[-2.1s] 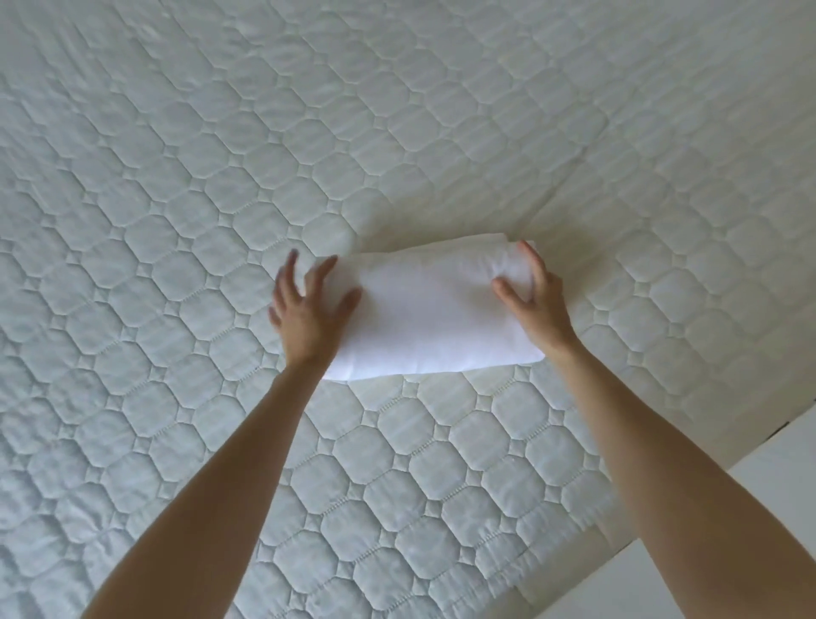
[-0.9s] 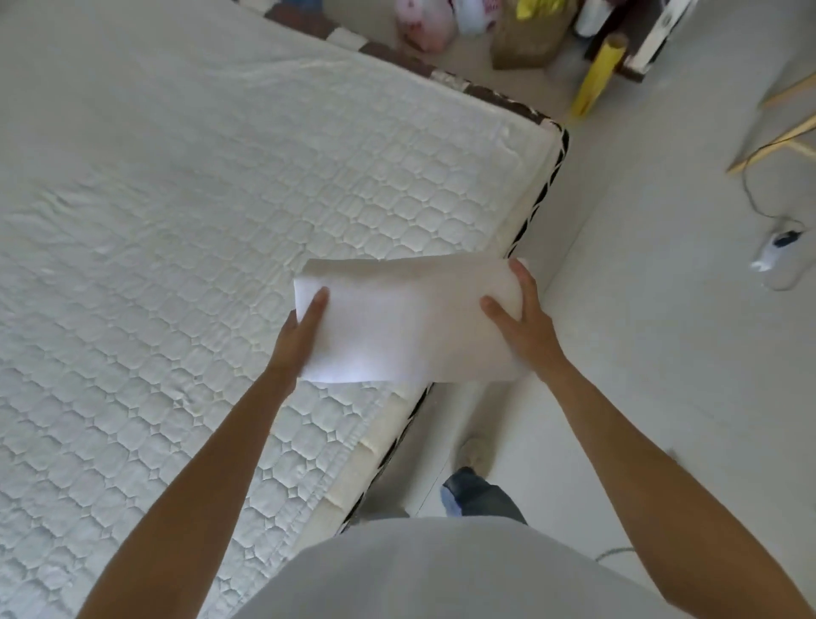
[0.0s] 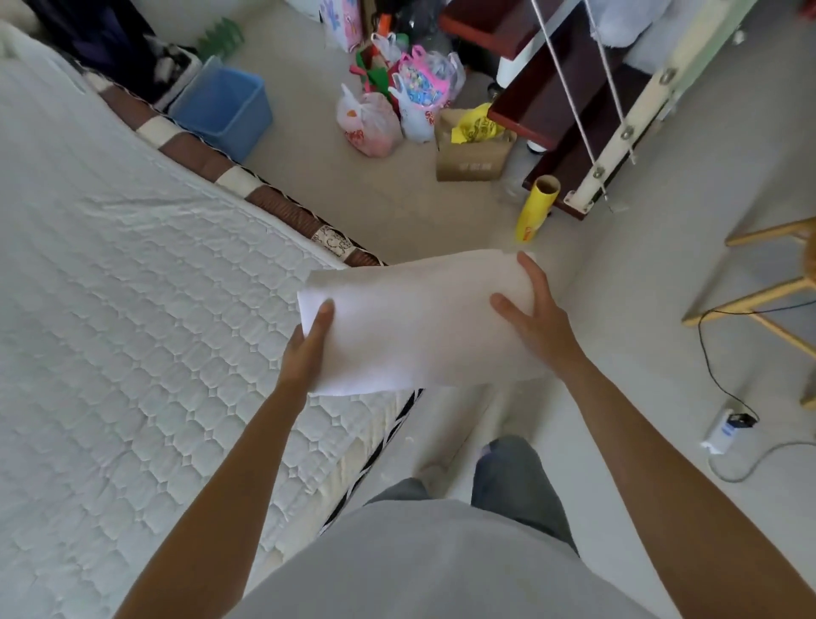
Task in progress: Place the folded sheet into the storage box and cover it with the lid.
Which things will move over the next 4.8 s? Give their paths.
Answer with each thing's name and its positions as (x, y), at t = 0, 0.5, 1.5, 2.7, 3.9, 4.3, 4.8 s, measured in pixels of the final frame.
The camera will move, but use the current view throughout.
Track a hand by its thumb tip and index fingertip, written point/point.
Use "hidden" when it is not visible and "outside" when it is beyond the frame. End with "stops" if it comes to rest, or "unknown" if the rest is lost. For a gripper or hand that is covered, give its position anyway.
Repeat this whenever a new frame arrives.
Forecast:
folded white sheet: (421, 324) (465, 127) outside (210, 73) (234, 115) (236, 121) (230, 109)
left hand: (326, 300)/(330, 317) (389, 157)/(386, 182) outside/(196, 8) (196, 91)/(185, 99) (238, 122)/(220, 117) (244, 129)/(228, 118) (196, 94)/(189, 87)
right hand: (493, 289)/(518, 250) (503, 89)/(504, 63) outside (224, 62)/(216, 52) (250, 118)/(226, 112) (249, 124)/(228, 116) (216, 70)/(207, 61)

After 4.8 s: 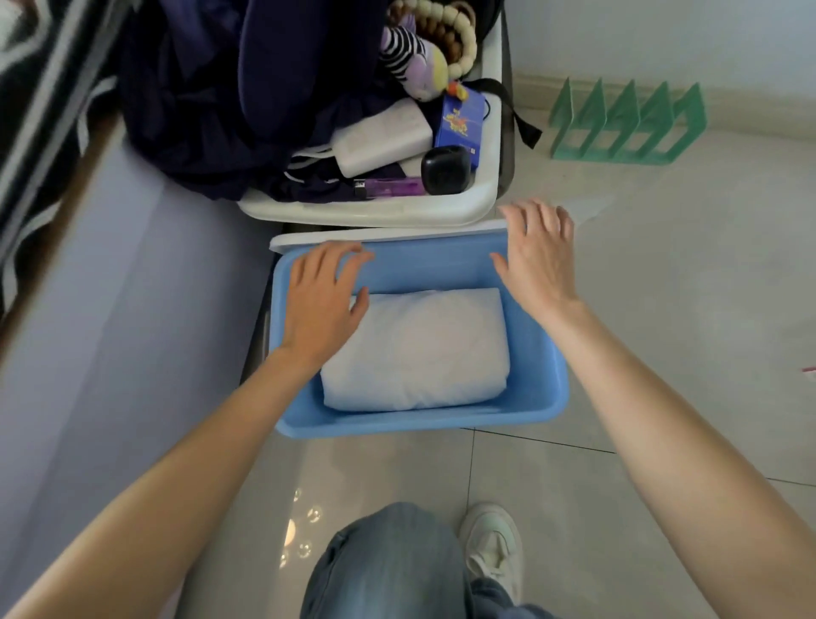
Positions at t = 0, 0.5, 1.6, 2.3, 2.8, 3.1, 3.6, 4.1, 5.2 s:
white box lid with gray handle: (418, 231) (421, 251) (421, 342) (385, 345) (385, 345) (385, 347) (404, 346) (461, 351) (441, 346)
blue plastic storage box: (418, 336) (418, 336) (418, 336) (383, 369) (384, 366) (385, 370) (405, 366) (460, 371) (440, 365)
left hand: (361, 283)/(365, 252) (338, 254)/(363, 243) (427, 426)/(422, 353) (424, 415)/(409, 339) (446, 418)/(439, 332) (440, 415)/(434, 338) (283, 361)/(266, 320) (332, 356)/(310, 328) (428, 359)/(411, 307)
right hand: (503, 253)/(510, 217) (542, 245)/(518, 237) (524, 449)/(484, 390) (515, 386)/(520, 349) (513, 382)/(529, 368) (522, 381)/(541, 362) (392, 381)/(390, 331) (451, 382)/(450, 331) (443, 374)/(467, 321)

